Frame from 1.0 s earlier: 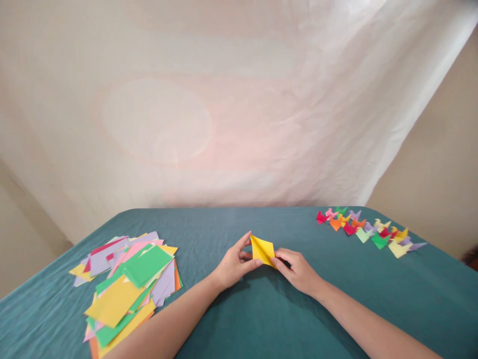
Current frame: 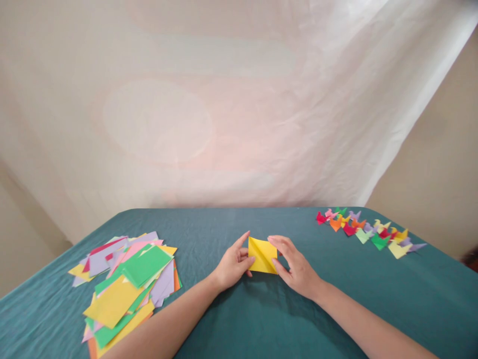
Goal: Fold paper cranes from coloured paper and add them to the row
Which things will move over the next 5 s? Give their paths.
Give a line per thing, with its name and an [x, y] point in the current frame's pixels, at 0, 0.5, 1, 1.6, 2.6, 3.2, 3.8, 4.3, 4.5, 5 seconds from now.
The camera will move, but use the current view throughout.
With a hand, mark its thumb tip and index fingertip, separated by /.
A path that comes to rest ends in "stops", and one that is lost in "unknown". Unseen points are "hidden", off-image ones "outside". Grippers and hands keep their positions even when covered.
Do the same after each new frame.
left hand: [258, 258]/[248, 232] [256, 258]/[249, 233] [255, 269]/[266, 263] [259, 271]/[270, 272] [255, 263]/[259, 252] [275, 300]/[277, 264] stops
right hand: [278, 261]/[269, 242] [280, 256]/[270, 251] [283, 260]/[270, 256] [283, 266]/[268, 263] [277, 256]/[280, 268] [276, 257]/[279, 266] [278, 256]/[282, 264] stops

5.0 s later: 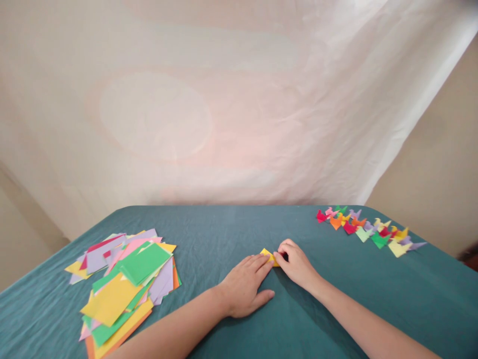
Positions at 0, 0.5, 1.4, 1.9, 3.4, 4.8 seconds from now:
right hand: [277, 253]/[281, 260] [274, 257]/[263, 252] [273, 257]/[263, 252] unknown

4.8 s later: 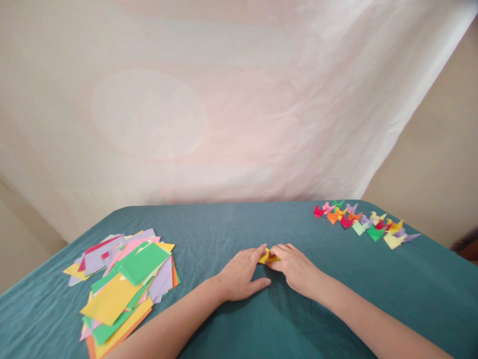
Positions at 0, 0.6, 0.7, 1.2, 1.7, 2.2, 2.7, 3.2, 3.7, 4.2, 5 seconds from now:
left hand: [269, 284]/[269, 249] [268, 285]/[268, 251] [268, 284]/[268, 251] [269, 285]/[269, 252] [268, 285]/[270, 253] [271, 287]/[275, 265] [268, 282]/[270, 268] [263, 284]/[257, 273] [260, 288]/[251, 278] [258, 286]/[250, 274] [254, 283]/[250, 273]
right hand: [272, 268]/[269, 272] [284, 265]/[277, 272] [287, 264]/[281, 272] [293, 266]/[291, 273] [283, 263]/[271, 263] [280, 266]/[271, 266] [278, 266]/[271, 265] [280, 265]/[273, 265] [283, 265]/[274, 266] [292, 271]/[292, 278] [275, 255]/[268, 246]

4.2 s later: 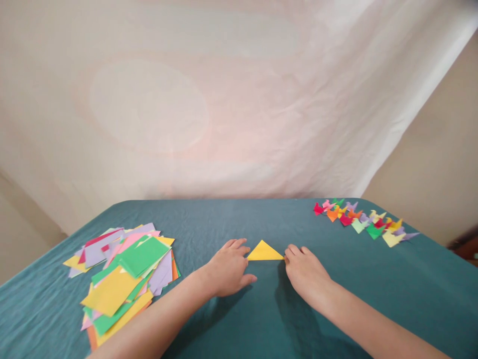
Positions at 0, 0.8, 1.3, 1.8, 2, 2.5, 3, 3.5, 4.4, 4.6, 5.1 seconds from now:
left hand: [257, 281]/[250, 269] [253, 278]/[249, 268] [251, 270]/[250, 270] unknown
right hand: [291, 267]/[290, 273] [274, 251]/[268, 242] [274, 251]/[267, 242] [273, 251]/[266, 243] [273, 250]/[267, 250] [274, 254]/[268, 257] [279, 256]/[269, 256] [276, 256]/[267, 256] [273, 246]/[273, 257] [273, 247]/[272, 256] [272, 251]/[272, 257]

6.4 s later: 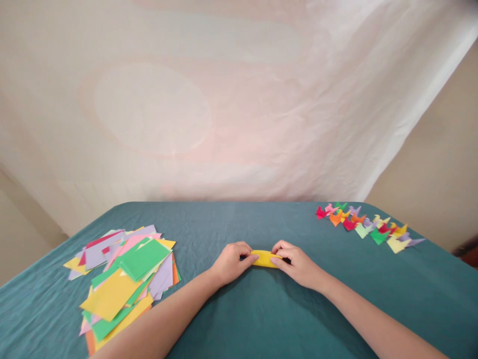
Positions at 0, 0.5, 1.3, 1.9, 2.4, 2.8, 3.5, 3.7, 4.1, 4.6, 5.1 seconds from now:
left hand: [257, 257]/[253, 266] [261, 264]/[268, 257] [260, 265]/[266, 264] [260, 265]/[266, 265] [260, 265]/[263, 264] [260, 264]/[263, 264] [260, 267]/[264, 264] [260, 266]/[263, 263] [256, 260]/[263, 253] [255, 255]/[260, 253] [253, 256]/[260, 253]
right hand: [273, 259]/[277, 269] [271, 254]/[274, 260] [272, 254]/[270, 255] [268, 259]/[270, 254] [268, 261]/[271, 255] [270, 259]/[273, 256] [268, 265]/[274, 259] [268, 266]/[275, 258] [272, 259]/[270, 256] stops

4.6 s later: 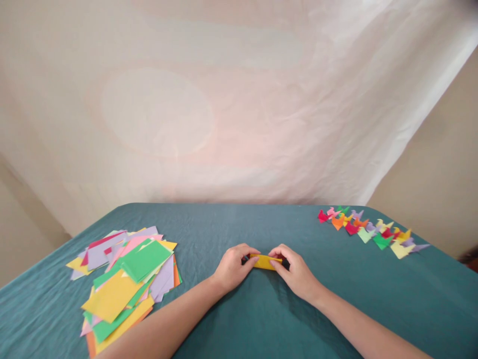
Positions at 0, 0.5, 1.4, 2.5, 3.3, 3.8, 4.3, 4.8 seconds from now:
left hand: [257, 258]/[262, 256] [255, 259]/[261, 256] [256, 257]/[260, 254] [256, 258]/[260, 254] [255, 257]/[261, 256] [253, 257]/[261, 254] [259, 263]/[268, 260] [270, 284]/[277, 269]

